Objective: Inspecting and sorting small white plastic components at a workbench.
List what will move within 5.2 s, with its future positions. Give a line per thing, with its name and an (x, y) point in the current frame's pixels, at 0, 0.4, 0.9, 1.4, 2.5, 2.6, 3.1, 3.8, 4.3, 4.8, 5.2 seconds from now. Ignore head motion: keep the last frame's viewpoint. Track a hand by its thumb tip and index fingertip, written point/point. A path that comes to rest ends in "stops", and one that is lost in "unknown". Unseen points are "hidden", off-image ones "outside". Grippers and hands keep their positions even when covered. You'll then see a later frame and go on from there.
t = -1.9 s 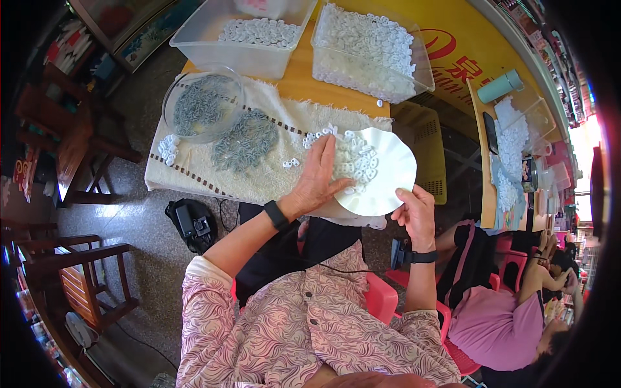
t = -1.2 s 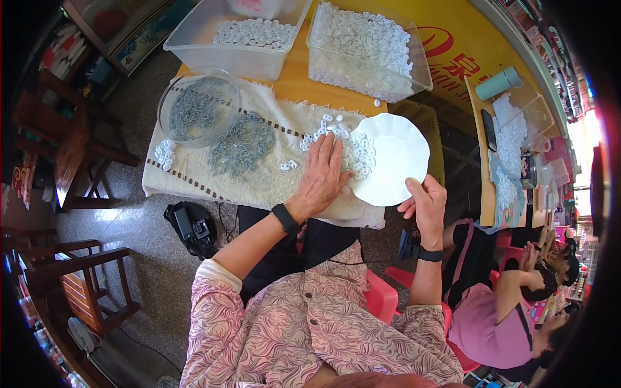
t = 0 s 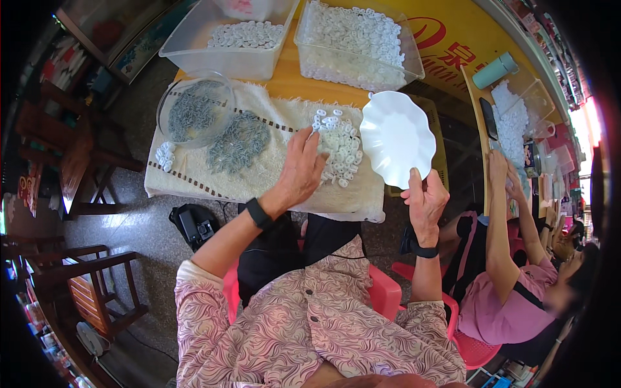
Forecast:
white scalloped plate: (398, 139) (399, 133) (393, 125) (398, 118) (366, 108) (366, 108) (367, 107) (369, 105) (370, 104) (421, 112) (449, 101)
left hand: (324, 158)/(318, 132) (344, 128)/(342, 108) (352, 134)/(354, 117) (355, 141)/(355, 128) (344, 150)/(346, 134) (339, 140)/(339, 123) (342, 147)/(341, 128) (357, 152)/(352, 137) (348, 129)/(346, 121) (320, 100)/(316, 95) (328, 95)/(323, 87)
right hand: (413, 170)/(414, 180) (413, 165)/(415, 172) (407, 157)/(413, 164) (410, 150)/(417, 155) (395, 140)/(403, 141) (395, 140)/(403, 142) (396, 139)/(403, 142) (397, 137)/(405, 141) (399, 137)/(406, 139) (437, 145)/(438, 155) (470, 136)/(463, 135)

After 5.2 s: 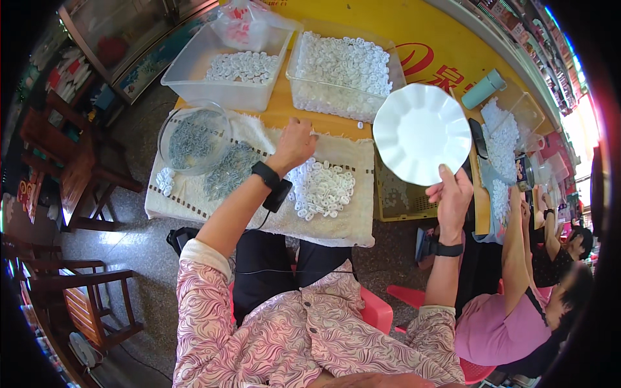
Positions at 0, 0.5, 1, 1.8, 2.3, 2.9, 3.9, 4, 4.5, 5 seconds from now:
white scalloped plate: (422, 134) (390, 59) (378, 68) (350, 73) (349, 63) (351, 55) (376, 51) (379, 57) (372, 133) (344, 150)
heaped scoop of white plastic rings: hidden hidden hidden (332, 69) (339, 61) (343, 51) (376, 49) (379, 55) (371, 131) (345, 146)
left hand: (313, 135)/(308, 127) (315, 87)/(308, 101) (314, 79)/(305, 97) (316, 83)/(305, 96) (317, 84)/(306, 94) (315, 83)/(307, 92) (313, 78)/(305, 91) (311, 85)/(303, 97) (318, 155)/(319, 149) (328, 183)/(333, 165)
right hand: (443, 164)/(436, 163) (406, 71)/(409, 78) (395, 82)/(397, 83) (367, 84)/(365, 82) (363, 77)/(360, 71) (364, 72)/(360, 68) (399, 71)/(396, 71) (406, 80)/(403, 79) (407, 160)/(402, 160) (368, 171)/(366, 171)

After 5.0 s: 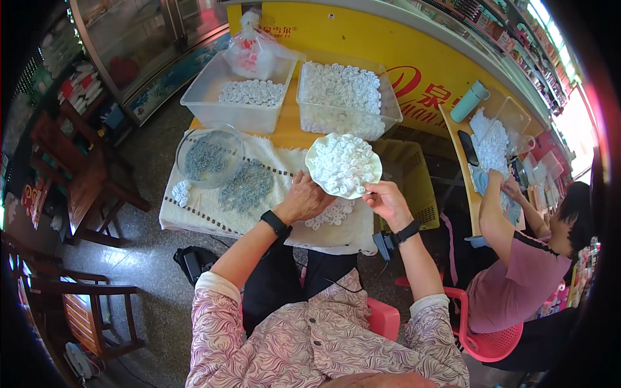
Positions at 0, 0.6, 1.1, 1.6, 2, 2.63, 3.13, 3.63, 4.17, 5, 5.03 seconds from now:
white scalloped plate: (343, 166) (336, 160) (334, 160) stops
heaped scoop of white plastic rings: (343, 163) (337, 158) (334, 158) stops
left hand: (330, 198)/(334, 182) (331, 201)/(328, 187) (330, 204)/(328, 188) (328, 211)/(323, 196) (315, 227)/(310, 213) (346, 260)/(342, 243) (359, 275)/(358, 260) (366, 280)/(362, 260) (360, 278)/(355, 255) (262, 204)/(280, 199) (262, 204)/(279, 199)
right hand: (366, 185)/(364, 185) (355, 177)/(353, 177) (352, 177)/(350, 178) (353, 172)/(346, 177) (351, 179)/(352, 192) (363, 184)/(360, 193) (356, 189)/(351, 190) (364, 182)/(354, 185) (359, 182)/(348, 181) (350, 190)/(331, 192) (348, 193)/(329, 196)

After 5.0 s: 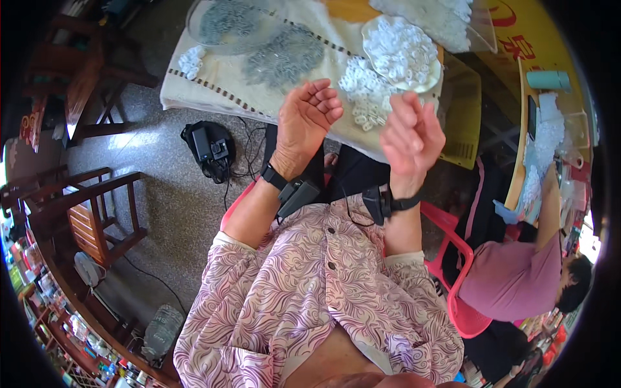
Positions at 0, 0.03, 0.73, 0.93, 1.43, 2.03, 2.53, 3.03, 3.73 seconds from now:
left hand: (302, 85)/(326, 83) (301, 85)/(325, 82) (255, 57)/(279, 48) (268, 62)/(288, 50) (163, 344)/(111, 302) unknown
right hand: (432, 106)/(411, 99) (430, 108)/(406, 103) (317, 182)/(328, 136) (287, 203)/(312, 137) (438, 276)/(507, 179) unknown

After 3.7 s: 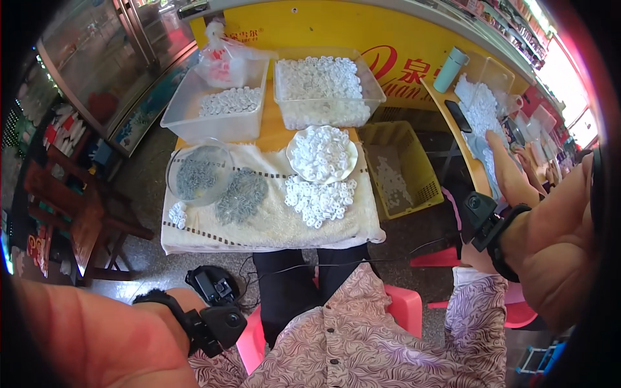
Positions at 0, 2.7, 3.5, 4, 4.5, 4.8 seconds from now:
right hand: (542, 230)/(567, 152) (524, 180)/(534, 147) (490, 179)/(496, 156) (330, 301)/(318, 297) (334, 361)/(323, 369) (327, 265)/(322, 260)

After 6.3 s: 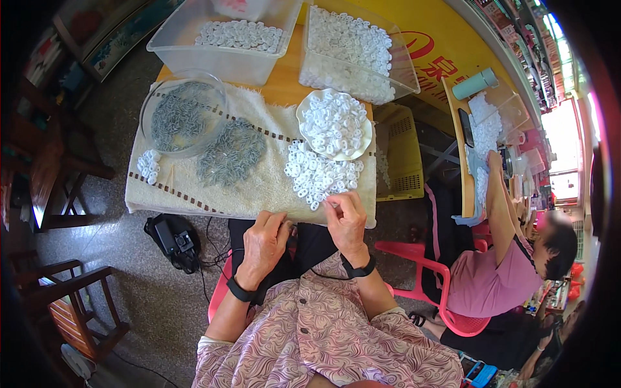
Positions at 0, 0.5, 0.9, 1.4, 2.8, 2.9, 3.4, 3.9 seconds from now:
left hand: (287, 224)/(284, 217) (287, 225)/(285, 215) (277, 218)/(275, 212) (238, 196)/(234, 192) (252, 193)/(245, 194) (252, 193)/(245, 194) (249, 194)/(243, 194) (242, 195)/(239, 192)
right hand: (324, 204)/(329, 201) (309, 204)/(313, 197) (309, 204)/(314, 200) (308, 201)/(311, 199) (317, 204)/(314, 198) (316, 204)/(312, 198) (309, 207)/(308, 198) (312, 209)/(310, 200)

